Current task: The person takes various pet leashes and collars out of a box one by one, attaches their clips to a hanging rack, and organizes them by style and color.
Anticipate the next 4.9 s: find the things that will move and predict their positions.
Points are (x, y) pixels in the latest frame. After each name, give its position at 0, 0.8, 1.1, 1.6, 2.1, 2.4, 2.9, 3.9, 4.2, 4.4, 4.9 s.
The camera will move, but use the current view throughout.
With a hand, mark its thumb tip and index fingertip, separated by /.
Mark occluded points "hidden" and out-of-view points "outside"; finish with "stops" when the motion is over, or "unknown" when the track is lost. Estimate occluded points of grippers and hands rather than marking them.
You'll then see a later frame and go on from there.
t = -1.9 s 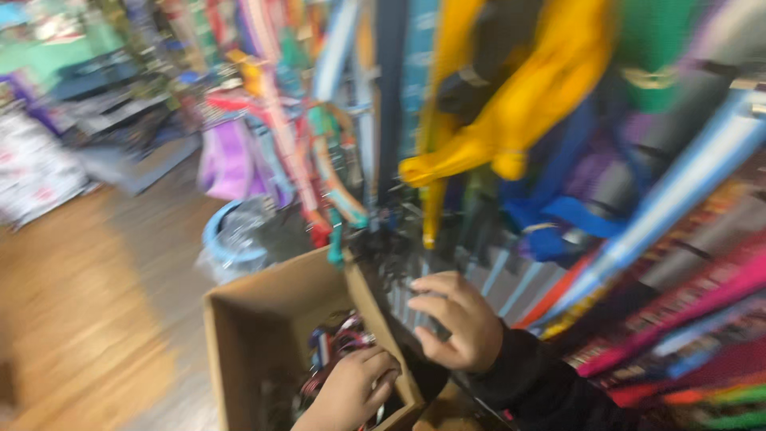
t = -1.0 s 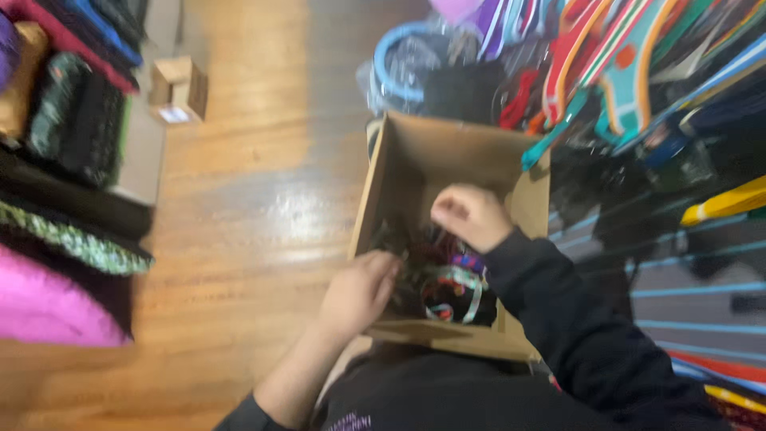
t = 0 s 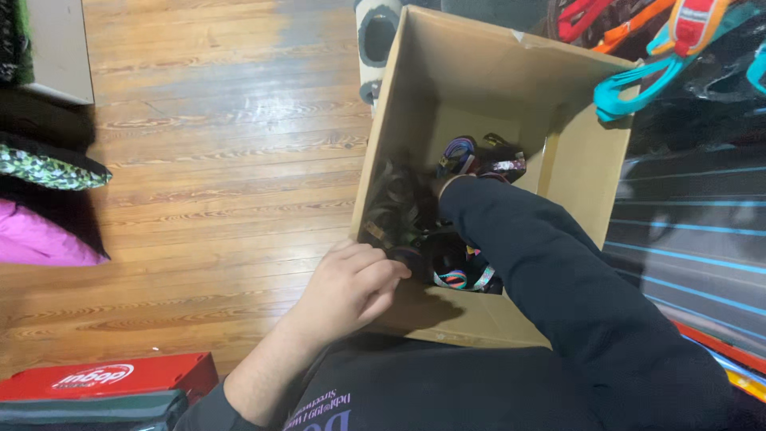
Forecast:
red polka-dot leash: hidden (435, 186) (467, 239) outside outside outside outside hidden hidden hidden hidden
left hand: (399, 278)/(402, 275) (395, 277)/(404, 271) (403, 273)/(418, 261) (465, 308)/(489, 263) (606, 369)/(614, 363) (702, 399)/(713, 396) outside outside outside outside outside
right hand: (442, 198)/(447, 195) (442, 174)/(443, 176) (476, 185)/(461, 194) (563, 288)/(541, 281) (761, 423)/(737, 392) outside outside unknown

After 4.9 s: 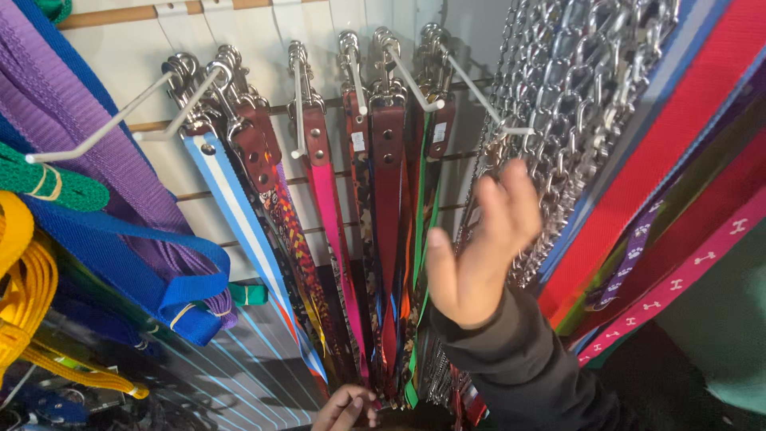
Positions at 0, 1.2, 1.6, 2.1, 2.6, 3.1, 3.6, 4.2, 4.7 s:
left hand: (360, 398)/(373, 398) (328, 425)/(345, 422) outside outside outside outside outside outside outside
right hand: (449, 224)/(497, 178) (346, 321)/(358, 271) outside outside outside outside outside outside outside

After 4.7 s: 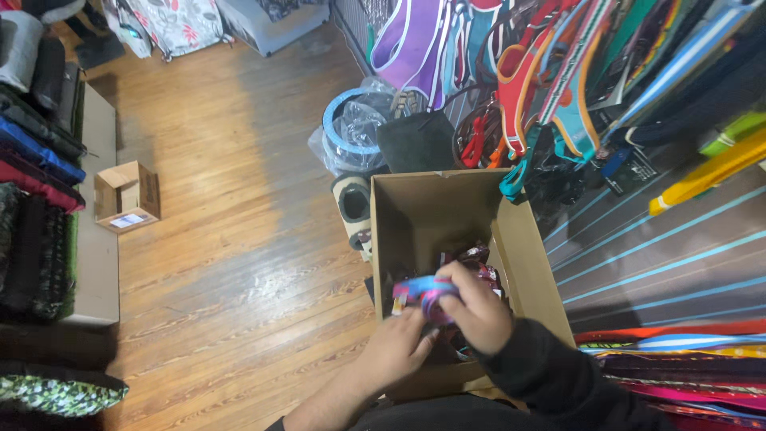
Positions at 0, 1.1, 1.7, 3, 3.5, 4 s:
blue and pink striped leash: (425, 293) (652, 380) outside hidden outside outside
left hand: (437, 335)/(431, 316) (655, 387)/(663, 381) outside unknown
right hand: (444, 296)/(437, 282) (704, 398)/(701, 379) outside unknown

